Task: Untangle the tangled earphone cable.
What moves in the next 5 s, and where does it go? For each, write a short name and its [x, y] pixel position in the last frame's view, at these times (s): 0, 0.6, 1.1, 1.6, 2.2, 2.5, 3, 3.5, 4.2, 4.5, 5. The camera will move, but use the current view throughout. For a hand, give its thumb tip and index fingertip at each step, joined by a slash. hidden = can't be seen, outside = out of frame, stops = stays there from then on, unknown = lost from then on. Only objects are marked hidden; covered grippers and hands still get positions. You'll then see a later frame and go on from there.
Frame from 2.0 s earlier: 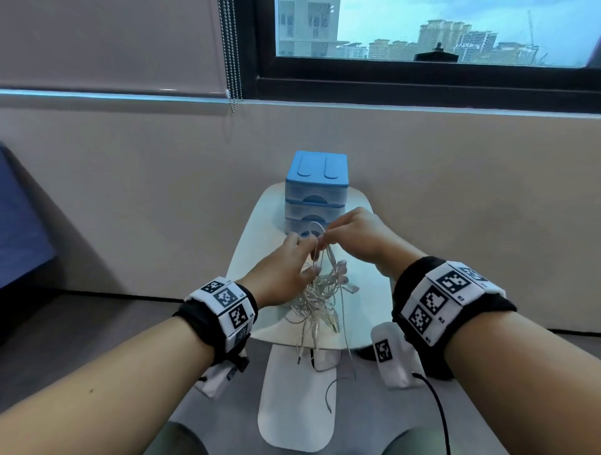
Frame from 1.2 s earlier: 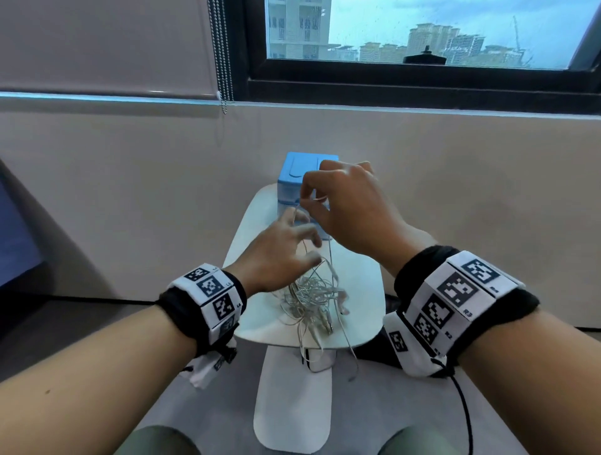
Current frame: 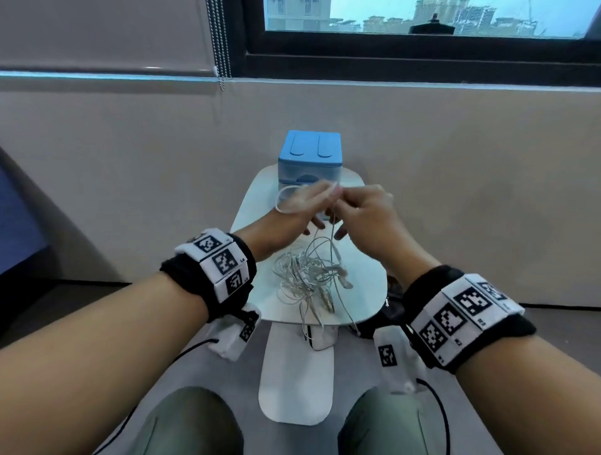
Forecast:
tangled white earphone cables: [309, 274] [316, 280] [314, 277] [322, 286] [320, 283] [320, 281] [322, 283] [326, 284] [315, 280] stops
left hand: [333, 185]/[347, 203] [319, 263]/[324, 255] [300, 240]/[312, 212] [312, 276]/[311, 268] [310, 283]/[311, 267] [308, 280]/[316, 254] [298, 277]/[324, 263] [295, 282]/[317, 269] [319, 231]/[307, 231] [324, 216]/[328, 226] [316, 192]/[329, 165]
right hand: [336, 201]/[332, 218] [380, 119]/[379, 129] [377, 247]/[363, 216] [330, 259]/[327, 248] [364, 264]/[336, 242] [328, 247]/[341, 263] [337, 244]/[330, 251] [344, 238]/[350, 227] [320, 189]/[307, 199] [336, 184]/[326, 197] [328, 207]/[322, 226]

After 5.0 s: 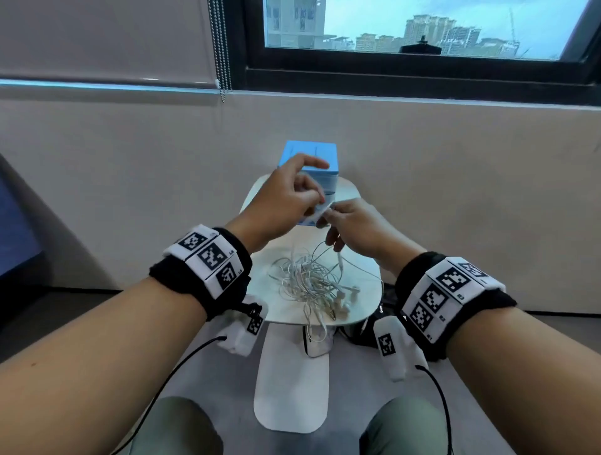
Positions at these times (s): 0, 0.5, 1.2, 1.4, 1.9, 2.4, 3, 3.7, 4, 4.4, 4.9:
tangled white earphone cables: [310, 281] [318, 287] [321, 288] [323, 291] [319, 291] [322, 292] [320, 292] [323, 280] [315, 271] [317, 270] [314, 276]
left hand: [315, 197]/[327, 173] [327, 253]/[328, 259] [308, 270]/[320, 265] [308, 307]/[321, 283] [299, 303]/[320, 276] [286, 294]/[319, 278] [291, 287]/[313, 276] [308, 257]/[312, 258] [315, 249]/[314, 251] [315, 247]/[314, 245] [305, 256]/[304, 255]
right hand: [326, 212]/[320, 230] [313, 151]/[301, 149] [389, 163]/[386, 172] [402, 231]/[403, 244] [336, 265]/[342, 267] [348, 293]/[349, 297] [340, 281]/[339, 285] [338, 272]/[333, 270] [341, 282]/[339, 286] [342, 283]/[331, 281] [335, 281]/[329, 279]

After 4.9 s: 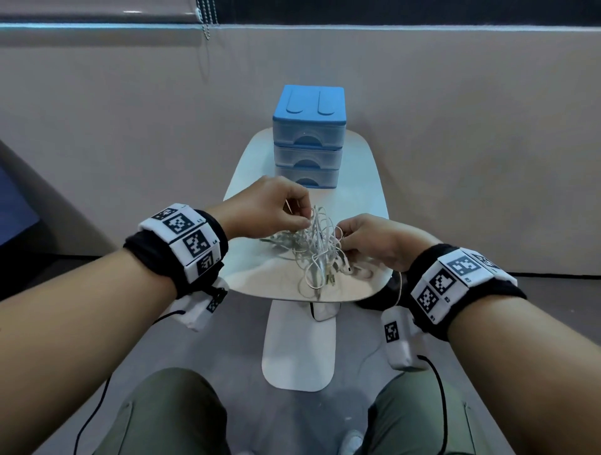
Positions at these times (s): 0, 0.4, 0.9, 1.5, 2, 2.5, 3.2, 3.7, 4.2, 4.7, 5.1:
tangled white earphone cables: [316, 246] [324, 240] [326, 240] [327, 238] [333, 239] [333, 239] [333, 241] [329, 240] [324, 248] [325, 244] [323, 234]
left hand: [305, 223]/[305, 222] [304, 244]/[310, 227] [314, 228]/[307, 232] [316, 220]/[301, 229] [321, 244]/[314, 249] [321, 246]/[317, 250] [313, 236]/[315, 247] [310, 224]/[318, 233] [313, 216]/[311, 230] [316, 215]/[323, 199] [321, 158]/[326, 145]
right hand: [341, 250]/[334, 248] [348, 245]/[336, 247] [345, 251]/[335, 254] [343, 252]/[329, 250] [339, 253]/[332, 248] [347, 253]/[335, 241] [340, 247]/[338, 240] [348, 242]/[343, 228] [338, 248]/[338, 233] [340, 248]/[341, 235] [322, 194]/[323, 195]

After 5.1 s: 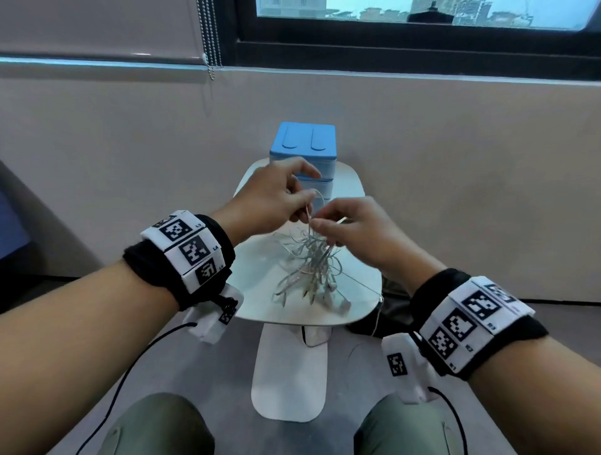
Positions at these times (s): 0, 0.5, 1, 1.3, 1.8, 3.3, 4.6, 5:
tangled white earphone cables: [315, 261] [319, 257] [318, 270] [315, 272] [325, 282] [307, 275] [290, 276] [289, 275]
left hand: [313, 191]/[318, 180] [317, 229]/[309, 186] [327, 246]/[314, 253] [321, 219]/[317, 240] [334, 256]/[325, 254] [307, 276]/[319, 259] [295, 255]/[303, 258] [292, 258]/[303, 261]
right hand: [314, 223]/[315, 225] [316, 188]/[315, 197] [403, 85]/[378, 90] [346, 183]/[335, 166] [352, 103]/[335, 133] [421, 241]/[421, 251] [314, 257]/[313, 262] [320, 252]/[317, 259]

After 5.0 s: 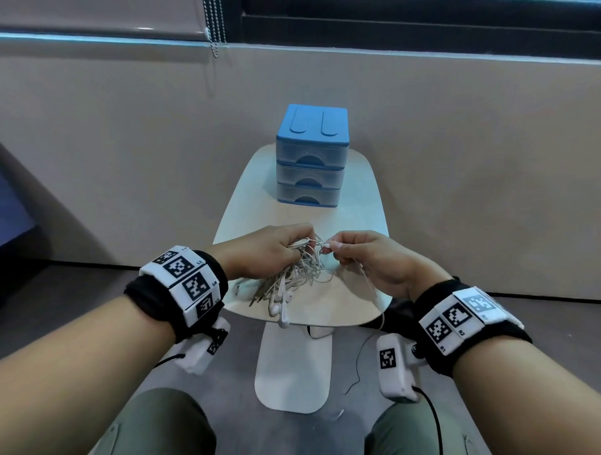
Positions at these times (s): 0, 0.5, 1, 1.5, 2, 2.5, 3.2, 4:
tangled white earphone cables: [296, 270] [295, 276] [296, 274] [303, 279] [300, 283] [297, 289] [301, 285] [310, 292]
left hand: [299, 253]/[311, 256] [319, 248]/[316, 260] [322, 239]/[321, 243] [332, 252]/[333, 257] [331, 254]/[329, 259] [320, 254]/[330, 255] [333, 244]/[338, 237] [341, 224]/[345, 224]
right hand: [329, 246]/[326, 254] [336, 254]/[325, 250] [331, 250]/[327, 253] [333, 262]/[337, 248] [318, 249]/[333, 265] [324, 259]/[332, 244] [346, 209]/[354, 192] [342, 178]/[336, 191]

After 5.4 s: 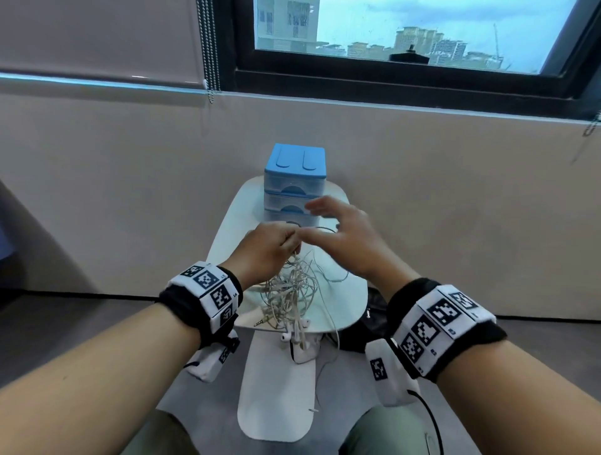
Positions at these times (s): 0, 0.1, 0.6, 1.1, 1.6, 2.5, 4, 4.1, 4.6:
tangled white earphone cables: [289, 291] [289, 291] [292, 299] [295, 300] [292, 299] [291, 299] [291, 304] stops
left hand: [299, 233]/[295, 253] [300, 239]/[300, 255] [303, 251]/[298, 263] [308, 252]/[303, 264] [308, 241]/[304, 256] [304, 252]/[299, 266] [297, 292]/[293, 276] [295, 293]/[293, 282] [297, 294]/[292, 282]
right hand: [300, 233]/[305, 215] [297, 232]/[309, 236] [298, 252]/[320, 261] [356, 116]/[346, 149] [301, 240]/[321, 248] [420, 127]/[412, 123] [395, 274]/[400, 283] [391, 279]/[399, 284] [304, 284]/[307, 282]

